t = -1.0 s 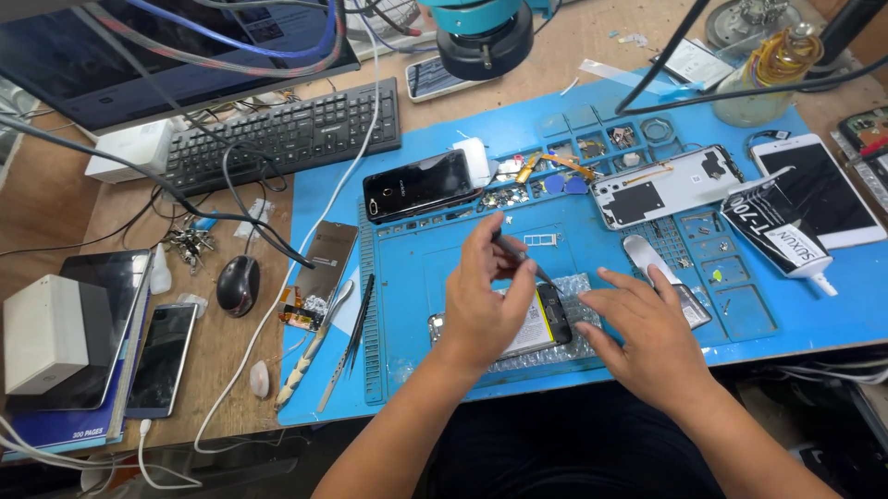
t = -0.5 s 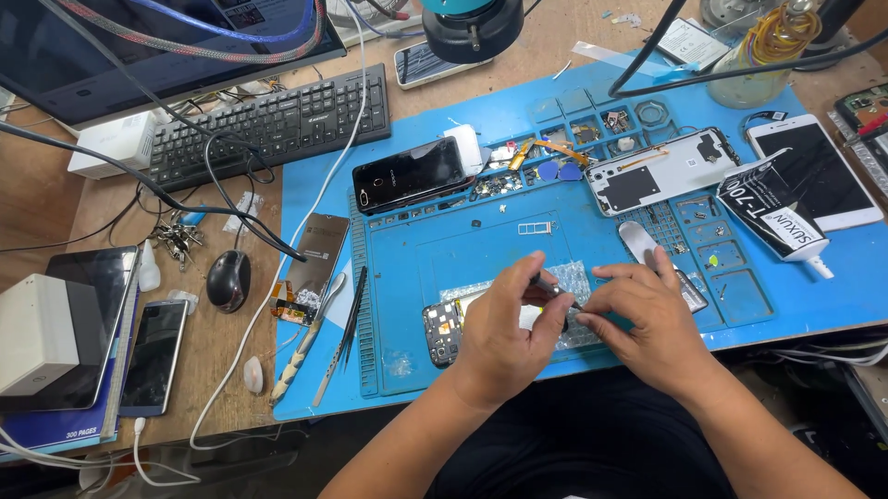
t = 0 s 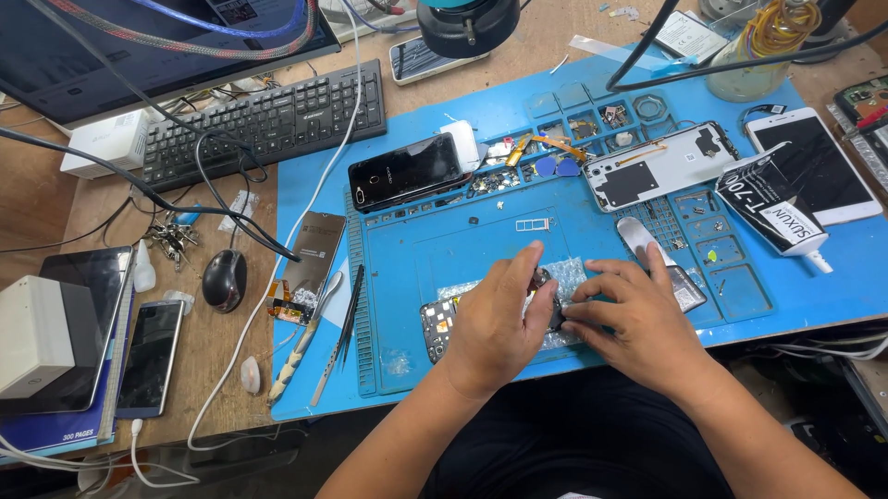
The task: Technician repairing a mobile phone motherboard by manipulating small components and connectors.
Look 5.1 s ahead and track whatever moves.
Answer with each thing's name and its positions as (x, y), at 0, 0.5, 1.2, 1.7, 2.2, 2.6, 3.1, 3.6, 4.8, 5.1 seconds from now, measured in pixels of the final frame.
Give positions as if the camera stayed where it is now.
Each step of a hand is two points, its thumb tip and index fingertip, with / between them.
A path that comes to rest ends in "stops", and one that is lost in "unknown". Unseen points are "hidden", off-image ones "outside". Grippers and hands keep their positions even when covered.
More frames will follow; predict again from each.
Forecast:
black precision screwdriver: (542, 281) hidden hidden (543, 274) (524, 211) (536, 265) (528, 263) hidden (520, 182) (531, 184)
left hand: (547, 284)/(538, 242) (562, 276)/(574, 235) (545, 276)/(569, 238) (547, 283)/(543, 233) (532, 216)/(509, 167) (543, 270)/(513, 216) (539, 270)/(525, 228) (556, 272)/(571, 230) (528, 193)/(513, 143) (537, 191)/(519, 139)
right hand: (568, 325)/(568, 319) (552, 295)/(538, 279) (547, 324)/(549, 298) (551, 325)/(554, 290) (560, 311)/(564, 283) (573, 304)/(574, 302) (549, 323)/(564, 295) (552, 321)/(556, 278) (551, 324)/(559, 276) (554, 314)/(565, 278)

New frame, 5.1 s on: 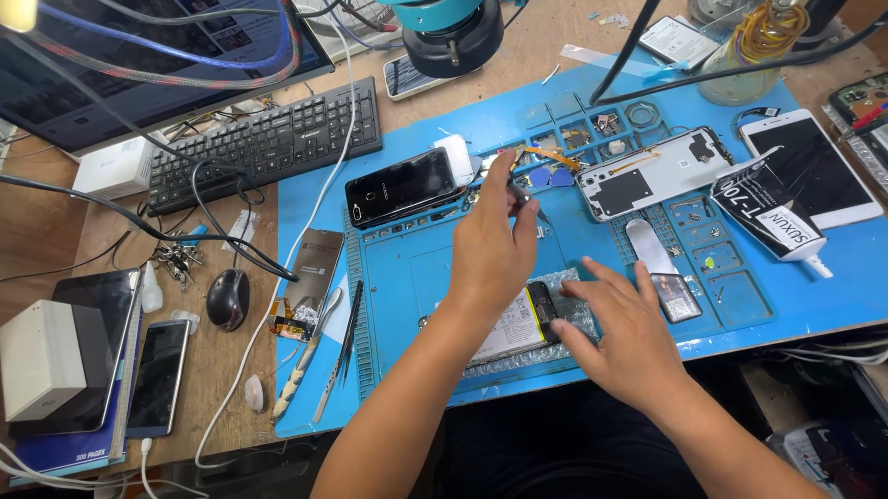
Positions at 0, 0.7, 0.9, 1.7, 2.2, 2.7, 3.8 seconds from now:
black precision screwdriver: (523, 198) (541, 247) (553, 284) (518, 281) (522, 273) (518, 276) (544, 303)
left hand: (529, 205)/(509, 154) (550, 253)/(528, 201) (559, 288)/(538, 236) (529, 288)/(514, 240) (528, 275)/(521, 230) (525, 285)/(512, 235) (549, 309)/(540, 258)
right hand: (553, 325)/(563, 288) (572, 305)/(583, 278) (574, 307)/(576, 300) (555, 327)/(558, 313) (553, 330)/(554, 323) (553, 325)/(562, 305) (568, 316)/(575, 316)

